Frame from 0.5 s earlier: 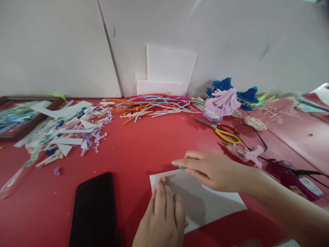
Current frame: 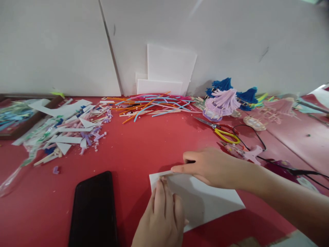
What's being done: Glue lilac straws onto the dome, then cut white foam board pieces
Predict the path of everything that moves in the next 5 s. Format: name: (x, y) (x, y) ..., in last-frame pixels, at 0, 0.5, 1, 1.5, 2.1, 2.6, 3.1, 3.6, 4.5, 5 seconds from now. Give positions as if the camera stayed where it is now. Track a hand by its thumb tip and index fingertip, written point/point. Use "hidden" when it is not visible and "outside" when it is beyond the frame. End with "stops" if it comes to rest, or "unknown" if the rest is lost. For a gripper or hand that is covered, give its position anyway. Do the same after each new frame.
black and green utility knife: (189, 163) (189, 164) (191, 164) (194, 162) (200, 161) (201, 159) (185, 140) (182, 140) (193, 140) (193, 140)
short wooden stick: (167, 176) (167, 176) (168, 175) (168, 175) (167, 176) (167, 176) hidden hidden (136, 147) (136, 147)
left hand: (184, 211)/(173, 193) (184, 211)/(174, 191) (184, 212)/(173, 190) (183, 211)/(173, 190) (184, 213)/(173, 190) (183, 214)/(172, 190) (156, 180)/(160, 183) (126, 145)/(124, 139) (111, 117)/(106, 111) (109, 109)/(105, 105)
right hand: (193, 170)/(171, 171) (195, 168)/(172, 171) (197, 169)/(174, 171) (201, 168)/(177, 171) (210, 165)/(183, 169) (206, 165)/(184, 167) (183, 144)/(171, 139) (186, 144)/(178, 133) (180, 148)/(171, 147) (180, 148)/(171, 147)

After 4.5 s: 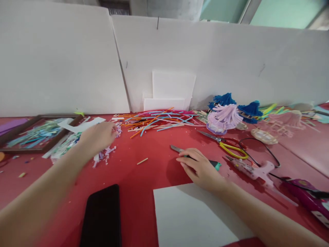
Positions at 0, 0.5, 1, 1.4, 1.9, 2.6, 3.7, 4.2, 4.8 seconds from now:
white foam board sheet: (199, 215) (199, 215) (198, 211) (194, 216) (179, 225) stops
medium pointed wooden stick: hidden hidden hidden (142, 138) (166, 173) (173, 173) (170, 182) stops
left hand: (122, 133)/(119, 128) (121, 125)/(118, 122) unknown
right hand: (184, 163)/(176, 161) (184, 162)/(176, 161) (187, 213)/(175, 187) (180, 196)/(183, 178) (180, 186)/(182, 183) (186, 169)/(181, 171) (184, 177)/(179, 177) (182, 177)/(179, 181) (183, 178)/(178, 181)

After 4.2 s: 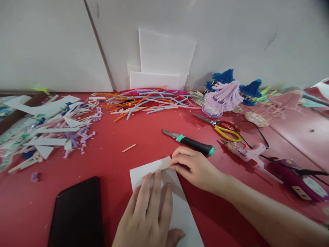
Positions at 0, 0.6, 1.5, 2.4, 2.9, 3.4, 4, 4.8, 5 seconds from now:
black and green utility knife: (190, 142) (190, 142) (190, 142) (190, 142) (190, 142) (193, 142) (181, 157) stops
left hand: (171, 223)/(169, 187) (177, 220)/(173, 187) (167, 216)/(174, 188) (181, 220)/(174, 186) (184, 220)/(174, 187) (185, 223)/(174, 187) stops
right hand: (173, 165)/(170, 169) (174, 165)/(169, 169) (176, 167)/(169, 165) (174, 165)/(169, 169) (182, 153)/(177, 151) (194, 147)/(181, 134) (189, 160)/(162, 166) stops

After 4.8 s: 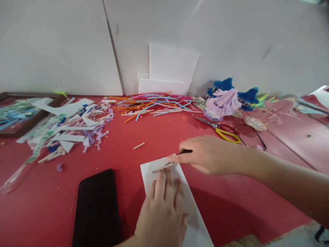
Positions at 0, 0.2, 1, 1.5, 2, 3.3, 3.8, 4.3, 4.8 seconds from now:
black and green utility knife: (186, 152) (186, 151) (189, 151) (190, 146) (191, 142) (204, 140) stops
long wooden stick: hidden hidden hidden hidden hidden hidden hidden (195, 83) (233, 93)
lilac straw dome pavilion: (222, 104) (222, 104) (222, 104) (222, 104) (222, 104) (222, 104) (222, 104) (222, 104) (222, 125)
left hand: (192, 212)/(180, 180) (191, 211)/(180, 179) (191, 209)/(180, 180) (192, 210)/(180, 179) (189, 207)/(179, 179) (125, 127)/(123, 122) (190, 193)/(199, 193) (188, 186)/(190, 186) (183, 181)/(190, 182)

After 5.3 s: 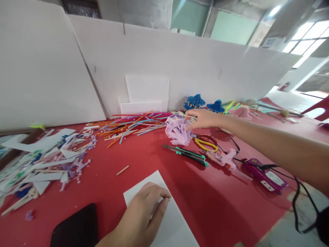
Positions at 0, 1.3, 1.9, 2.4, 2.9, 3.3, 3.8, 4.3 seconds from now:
white foam board sheet: (167, 218) (167, 218) (167, 218) (167, 218) (159, 215) (157, 212) stops
long wooden stick: (185, 115) hidden (138, 185) (141, 194) (143, 193) stops
lilac straw dome pavilion: (179, 130) (196, 118) stops
left hand: (165, 200)/(170, 202) (163, 199)/(169, 200) outside/(175, 210) (173, 246)/(164, 209) (166, 230)/(161, 201) (166, 231)/(159, 200) (166, 233)/(160, 200) (167, 230)/(160, 200)

